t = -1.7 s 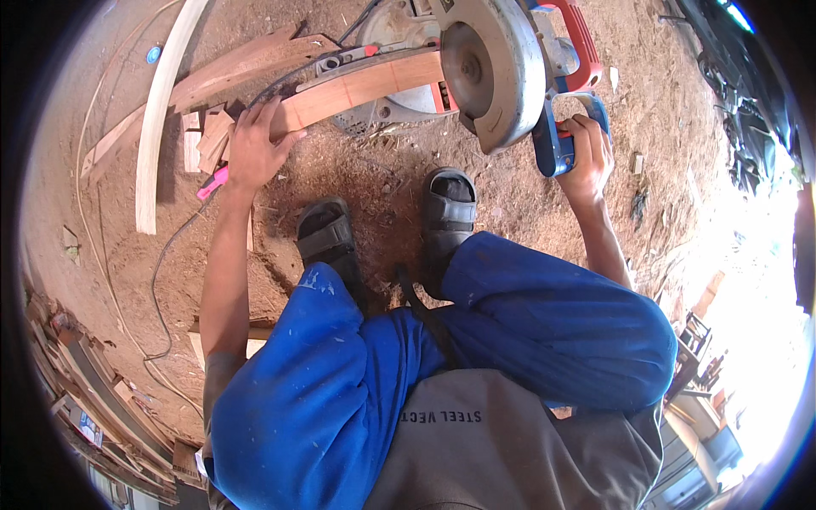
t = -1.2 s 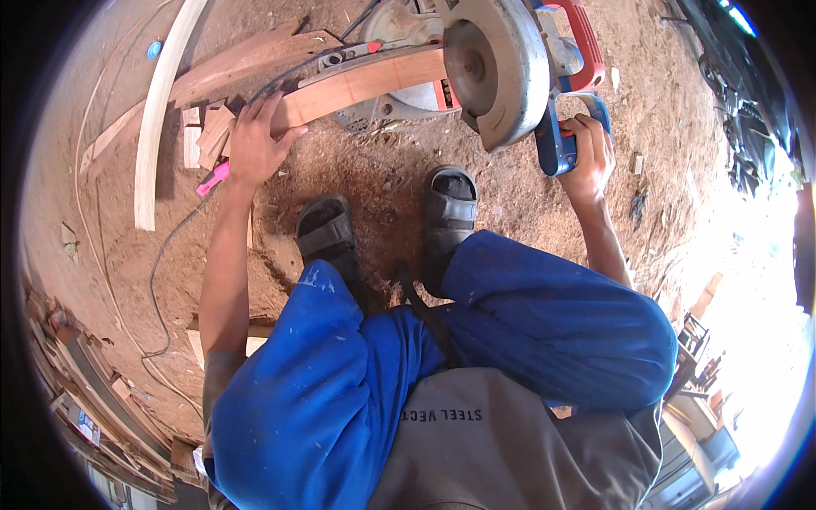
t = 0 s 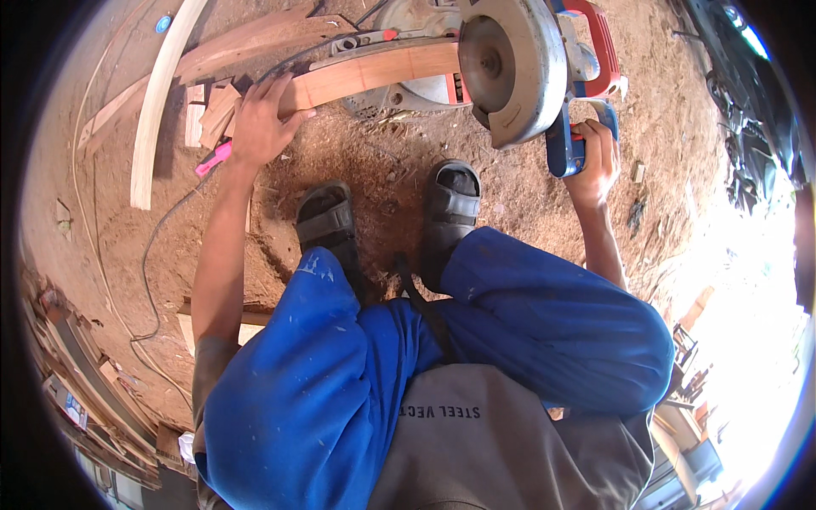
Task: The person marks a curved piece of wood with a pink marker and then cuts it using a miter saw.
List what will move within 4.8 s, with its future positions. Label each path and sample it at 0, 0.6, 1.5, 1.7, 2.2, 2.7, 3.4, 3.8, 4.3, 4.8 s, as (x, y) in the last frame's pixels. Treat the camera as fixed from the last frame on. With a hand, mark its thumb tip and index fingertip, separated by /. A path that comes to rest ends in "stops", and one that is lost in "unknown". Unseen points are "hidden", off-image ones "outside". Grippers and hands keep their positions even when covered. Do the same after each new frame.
miter saw with blue handle: (532, 70) (531, 69) (530, 69) (531, 68) (527, 69) (520, 74) (515, 75) (512, 68) stops

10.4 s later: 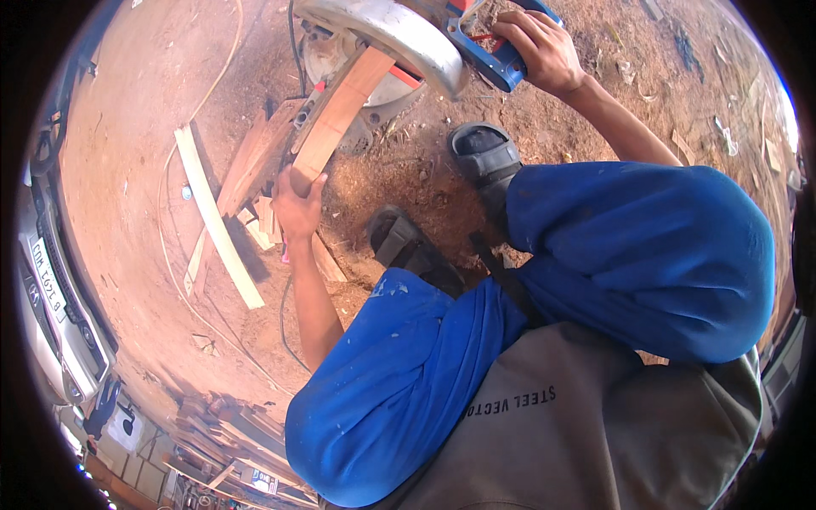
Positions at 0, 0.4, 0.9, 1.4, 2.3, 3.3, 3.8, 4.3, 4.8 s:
miter saw with blue handle: (403, 29) (400, 24) (401, 24) (399, 19) (422, 14) outside (394, 4) outside outside
left hand: (325, 176)/(291, 166) (324, 177)/(290, 166) (327, 178)/(293, 166) (331, 176)/(296, 164) (336, 173)/(302, 160) (338, 171)/(301, 157) (336, 173)/(303, 159) (331, 178)/(290, 151) (390, 114)/(398, 21)
right hand: (507, 51)/(495, 24) (502, 52)/(493, 28) (504, 64)/(490, 29) (521, 61)/(494, 25) (534, 50)/(507, 22) (535, 31)/outside (528, 35)/(498, 2) (518, 34)/outside (506, 46)/outside

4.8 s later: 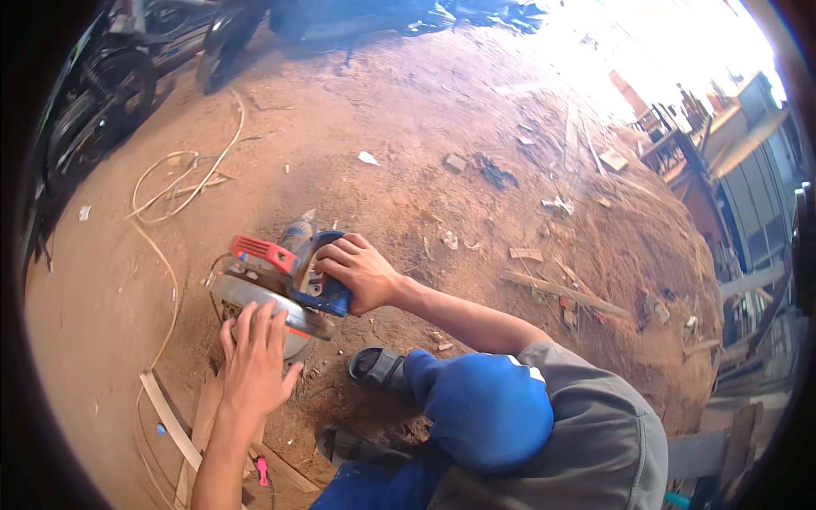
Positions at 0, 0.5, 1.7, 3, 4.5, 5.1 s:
miter saw with blue handle: (278, 287) (273, 284) (296, 274) (292, 280) (298, 286) (303, 323)
short wooden block: hidden hidden (268, 299) (286, 305) hidden hidden
left hand: (298, 368)/(282, 314) (332, 331)/(318, 293) (302, 335)/(294, 290) (300, 328)/(288, 284) (321, 306)/(292, 274) (311, 303)/(286, 294)
right hand: (346, 299)/(323, 271) (345, 301)/(334, 269) (303, 286)/(287, 279) (312, 287)/(293, 275) (332, 339)/(321, 313) (319, 292)/(310, 283)

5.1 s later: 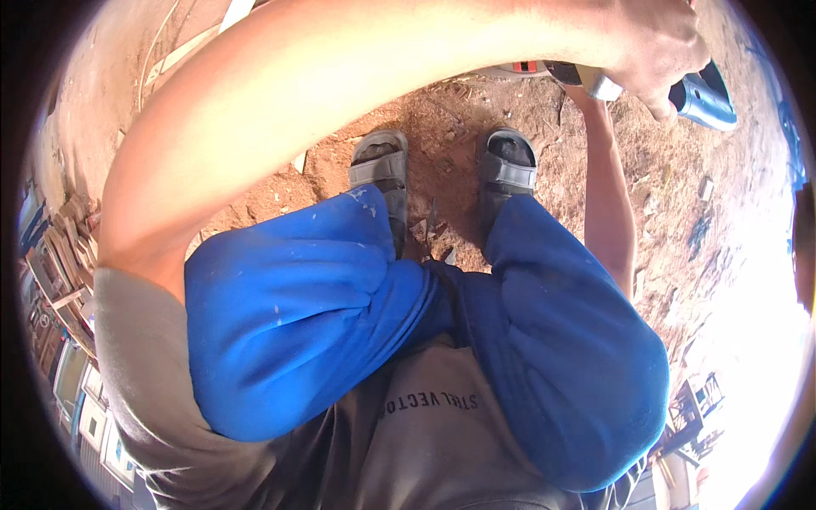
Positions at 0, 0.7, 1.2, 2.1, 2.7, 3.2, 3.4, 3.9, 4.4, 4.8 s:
miter saw with blue handle: (606, 70) (602, 70) (667, 49) (606, 12) (614, 20) (612, 24) (616, 26) (608, 30) stops
left hand: (652, 85)/(641, 39) (643, 85)/(630, 31) (641, 68)/(652, 40) (414, 124)/(413, 103) (485, 51)/(483, 9) (487, 51)/(489, 12) (484, 56)/(497, 31) (482, 53)/(490, 37) (478, 53)/(483, 37) (477, 56)/(483, 37)
right hand: (553, 60)/(559, 46) (552, 57)/(557, 39) (668, 133)/(700, 121) (682, 114)/(681, 73) (674, 122)/(678, 81) (661, 122)/(675, 85) (661, 124)/(676, 85) (671, 122)/(676, 83) (675, 131)/(674, 81) (673, 129)/(674, 82)

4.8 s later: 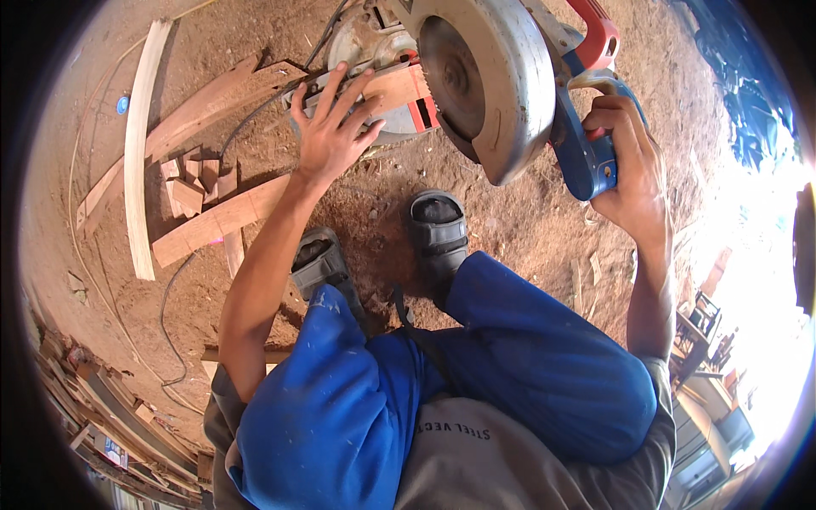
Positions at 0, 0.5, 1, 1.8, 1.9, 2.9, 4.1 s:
left hand: (383, 123)/(384, 103) (351, 213)/(352, 200) (333, 231)/(334, 218) (334, 230)/(338, 216) (336, 230)/(341, 216) (390, 111)/(362, 70) (388, 109)/(362, 68)
right hand: (599, 166)/(597, 123) (587, 157)/(597, 129) (572, 156)/(584, 131) (566, 156)/(578, 136) (566, 156)/(578, 137) (565, 153)/(576, 137) (554, 159)/(565, 141)

